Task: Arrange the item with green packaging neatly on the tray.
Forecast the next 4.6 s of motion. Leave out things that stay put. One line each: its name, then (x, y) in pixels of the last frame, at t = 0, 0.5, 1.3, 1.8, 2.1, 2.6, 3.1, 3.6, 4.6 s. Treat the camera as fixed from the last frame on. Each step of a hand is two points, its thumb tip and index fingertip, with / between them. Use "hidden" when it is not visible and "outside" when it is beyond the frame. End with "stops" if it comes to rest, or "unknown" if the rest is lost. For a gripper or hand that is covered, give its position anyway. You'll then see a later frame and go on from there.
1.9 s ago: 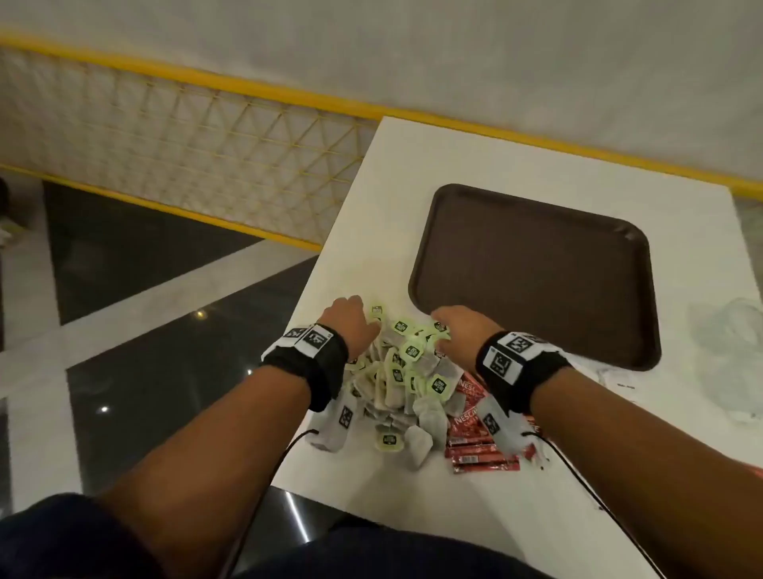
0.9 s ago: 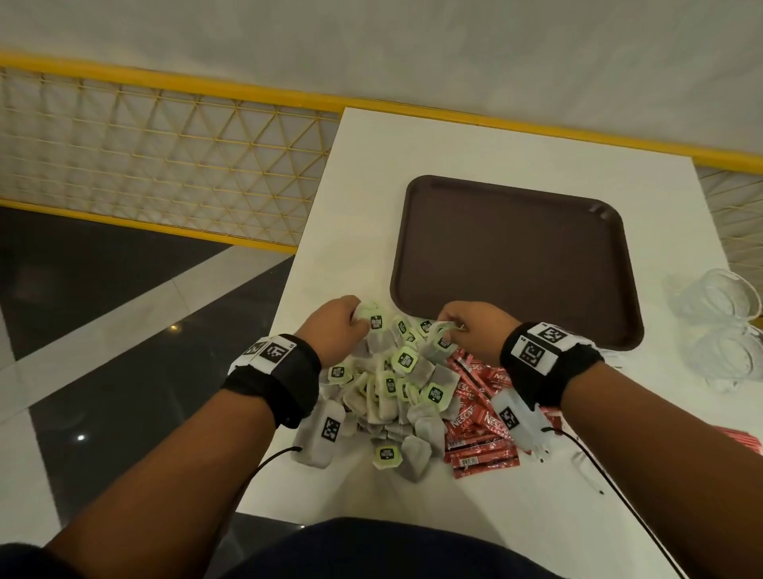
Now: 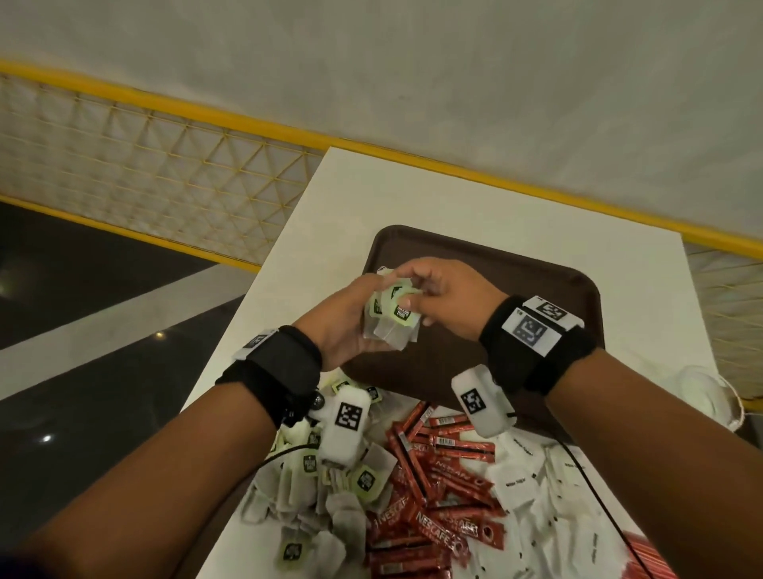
bunch of green-tagged tea bags: (387, 313) (377, 261) (373, 238) (351, 237) (353, 239) (353, 237) (352, 242) (354, 239) (358, 248)
green-tagged tea bag: (399, 316) (395, 270) (398, 246) (399, 241) (397, 240) (397, 228) stops
green-tagged tea bag: hidden hidden hidden (366, 240) (368, 243) (386, 238) (390, 245) (389, 233) (389, 233)
left hand: (398, 281)/(416, 290) (386, 268)/(381, 252) (380, 238)/(379, 228) (356, 234)/(354, 226) (359, 237)/(356, 229) (363, 230)/(360, 229) (358, 230)/(358, 233) (367, 240)/(366, 235) (370, 251)/(371, 245)
right hand: (400, 299)/(389, 286) (401, 267)/(410, 268) (402, 243)/(407, 242) (405, 235)/(409, 235) (403, 232)/(415, 234) (393, 245)/(394, 244) (402, 240)/(407, 245) (385, 249)/(388, 249) (377, 251)/(382, 251)

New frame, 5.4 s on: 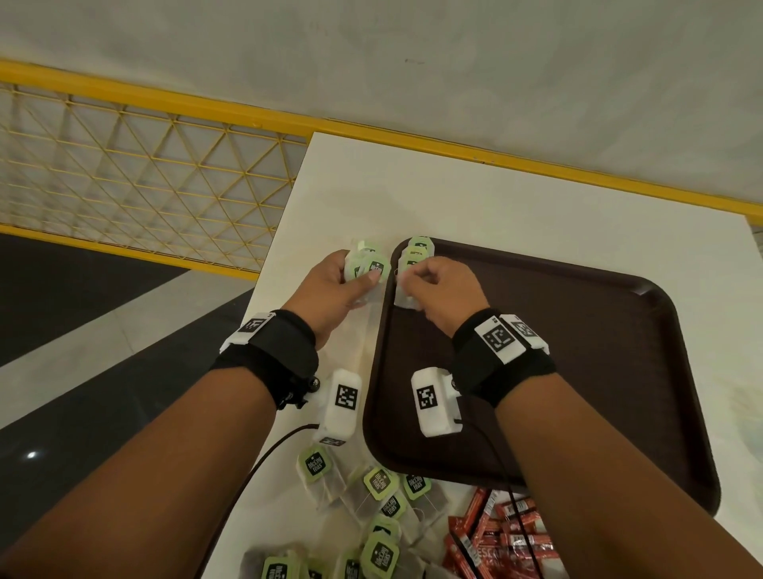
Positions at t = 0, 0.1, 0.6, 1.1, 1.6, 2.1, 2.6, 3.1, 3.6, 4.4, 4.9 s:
bunch of green-tagged tea bags: (366, 269) (369, 269) (354, 282) (363, 284) (368, 288) (353, 283) (354, 283) (358, 283) (359, 283) (355, 290) (353, 290)
green-tagged tea bag: (409, 284) (409, 281) (411, 266) (411, 266) hidden hidden hidden hidden hidden hidden hidden
green-tagged tea bag: (374, 271) (382, 272) (408, 290) (405, 295) (408, 291) hidden hidden hidden hidden hidden hidden
green-tagged tea bag: hidden hidden hidden (373, 292) (390, 304) (403, 310) (403, 297) (405, 304) (402, 308) (404, 303) (404, 299)
left hand: (378, 269)/(377, 264) (386, 269)/(383, 264) (359, 281)/(363, 271) (369, 296)/(372, 279) (380, 304)/(381, 287) (368, 298)/(364, 279) (364, 290)/(363, 275) (360, 289)/(369, 277) (363, 286)/(370, 278) (357, 292)/(366, 281) (355, 291)/(365, 281)
right hand: (401, 274)/(403, 279) (383, 284)/(391, 287) (413, 296)/(417, 299) (420, 286)/(427, 294) (405, 306)/(407, 308) (402, 308)/(415, 311) (404, 296)/(424, 290) (428, 258)/(432, 255) (416, 309)/(423, 317) (401, 304)/(420, 303) (410, 296)/(418, 302)

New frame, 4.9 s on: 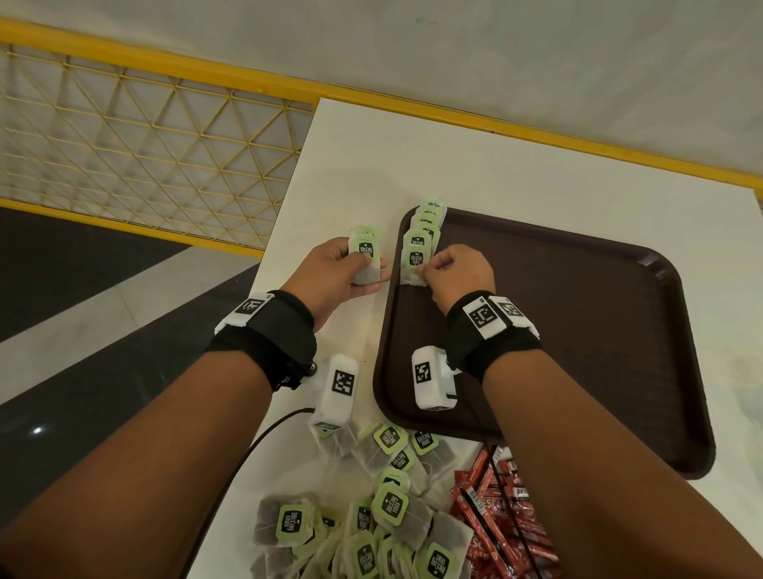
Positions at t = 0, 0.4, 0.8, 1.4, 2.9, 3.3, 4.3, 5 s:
bunch of green-tagged tea bags: (365, 253) (375, 254) (375, 251) (389, 262) (413, 284) stops
green-tagged tea bag: hidden (375, 256) (409, 267) (414, 278) hidden hidden hidden hidden
bunch of green-tagged tea bags: hidden hidden hidden hidden (327, 421) (335, 436) (360, 465) (357, 466)
left hand: (366, 255)/(375, 246) (371, 258)/(382, 251) (375, 255)/(385, 249) (386, 264)/(391, 268) (335, 433)/(315, 395) (339, 436)/(331, 415) (361, 482)/(368, 440) (360, 479)/(359, 462)
right hand: (419, 264)/(427, 269) (422, 248)/(437, 257) (413, 277)/(417, 279) (415, 270)/(420, 272) (406, 473)/(438, 473) (406, 481)/(424, 450) (393, 492)/(407, 449) (406, 475)/(416, 471)

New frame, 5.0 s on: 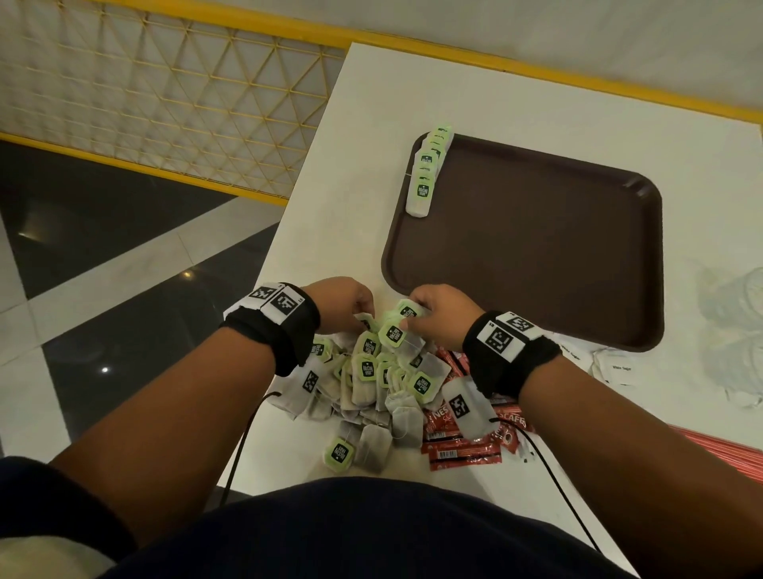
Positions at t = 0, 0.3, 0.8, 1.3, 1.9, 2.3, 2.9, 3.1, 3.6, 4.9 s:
bunch of green-tagged tea bags: (366, 320) (379, 285) (395, 233) (392, 215) (378, 203) (379, 203) (371, 206) (372, 209) (375, 217) (373, 221)
green-tagged tea bag: (409, 313) (424, 285) (436, 232) (422, 227) (418, 209) hidden hidden hidden hidden hidden
green-tagged tea bag: hidden hidden hidden hidden (387, 206) (389, 204) (416, 213) (413, 213) (412, 203) hidden
green-tagged tea bag: hidden hidden hidden hidden hidden hidden (380, 209) (382, 212) (386, 217) (392, 219)
left hand: (368, 327)/(368, 319) (372, 285)/(372, 279) (392, 228)/(397, 230) (405, 220)/(390, 204) (390, 204)/(373, 191) (393, 206)/(375, 193) (380, 213)/(368, 196) (381, 215)/(369, 196) (386, 219)/(375, 206) (395, 226)/(381, 212)
right hand: (401, 321)/(410, 321) (416, 293)/(419, 291) (423, 234)/(423, 230) (421, 224)/(415, 225) (417, 203)/(429, 204) (404, 191)/(412, 201) (421, 222)/(424, 223) (418, 221)/(423, 223) (392, 220)/(400, 223) (396, 214)/(402, 215)

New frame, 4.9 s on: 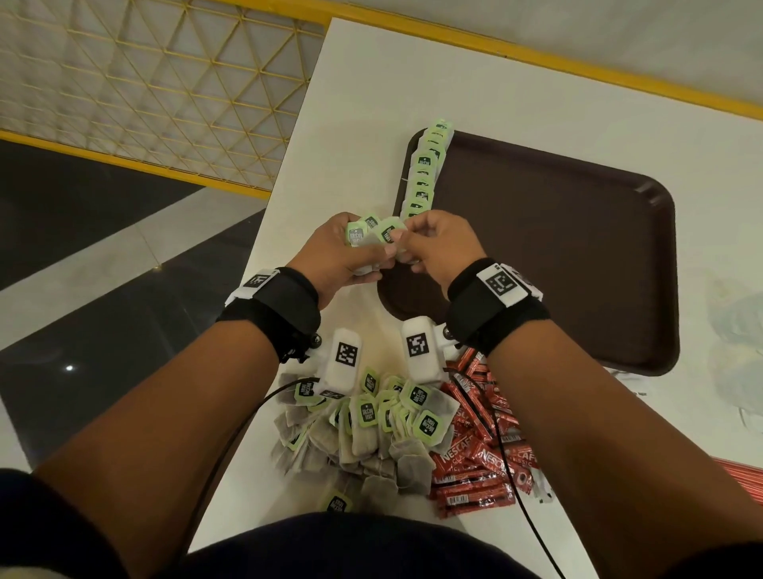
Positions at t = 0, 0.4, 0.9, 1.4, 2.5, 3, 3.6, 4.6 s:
bunch of green-tagged tea bags: (367, 239) (364, 235) (358, 240) (374, 263) (353, 248) (361, 261) (358, 259) (369, 263)
green-tagged tea bag: (390, 236) (415, 244) (410, 250) hidden hidden hidden hidden hidden
green-tagged tea bag: hidden (375, 225) (370, 233) (394, 265) (411, 264) (406, 265) hidden hidden
green-tagged tea bag: hidden hidden hidden hidden (366, 247) (379, 262) (404, 270) hidden
left hand: (394, 247)/(376, 228) (371, 233)/(369, 223) (366, 242)/(365, 232) (381, 268)/(388, 258) (367, 246)/(359, 238) (378, 262)/(367, 248) (372, 258)/(372, 246) (372, 256)/(372, 254)
right hand: (394, 231)/(401, 232) (422, 231)/(419, 225) (411, 234)/(423, 236) (402, 243)/(388, 245) (424, 268)/(421, 263) (415, 262)/(425, 259) (408, 279)/(416, 275) (422, 272)/(425, 272)

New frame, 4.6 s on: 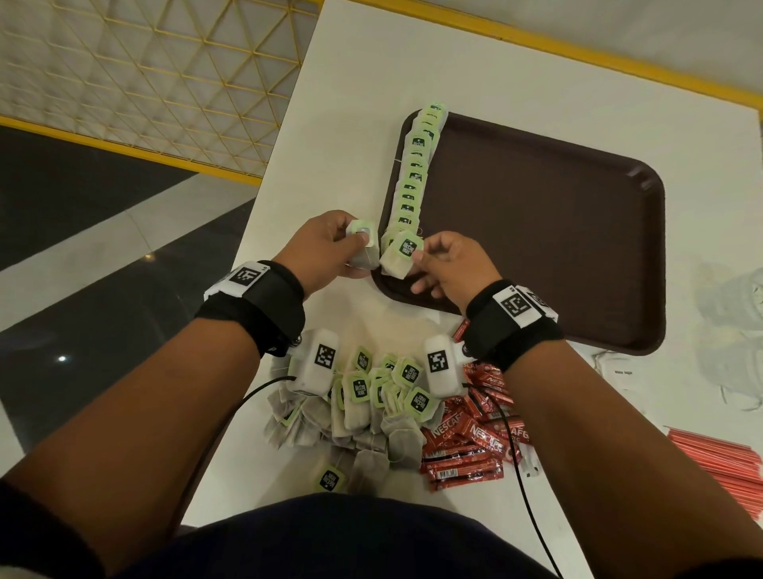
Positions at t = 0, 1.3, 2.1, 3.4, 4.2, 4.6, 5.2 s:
bunch of green-tagged tea bags: (362, 242) (377, 228) (379, 222) (402, 261) (402, 261) (402, 261) hidden
bunch of green-tagged tea bags: hidden hidden hidden (359, 367) (366, 340) (374, 277) (376, 233)
bunch of green-tagged tea bags: hidden hidden hidden (408, 375) (405, 354) (414, 312) (396, 286)
left hand: (365, 235)/(365, 234) (379, 222)/(380, 220) (381, 212)/(385, 216) (369, 367)/(352, 343) (362, 349)/(355, 326) (372, 287)/(372, 277) (370, 249)/(380, 240)
right hand: (415, 252)/(417, 252) (403, 253)/(399, 235) (396, 228)/(399, 220) (412, 382)/(407, 356) (411, 357)/(418, 350) (427, 311)/(427, 301) (404, 276)/(399, 269)

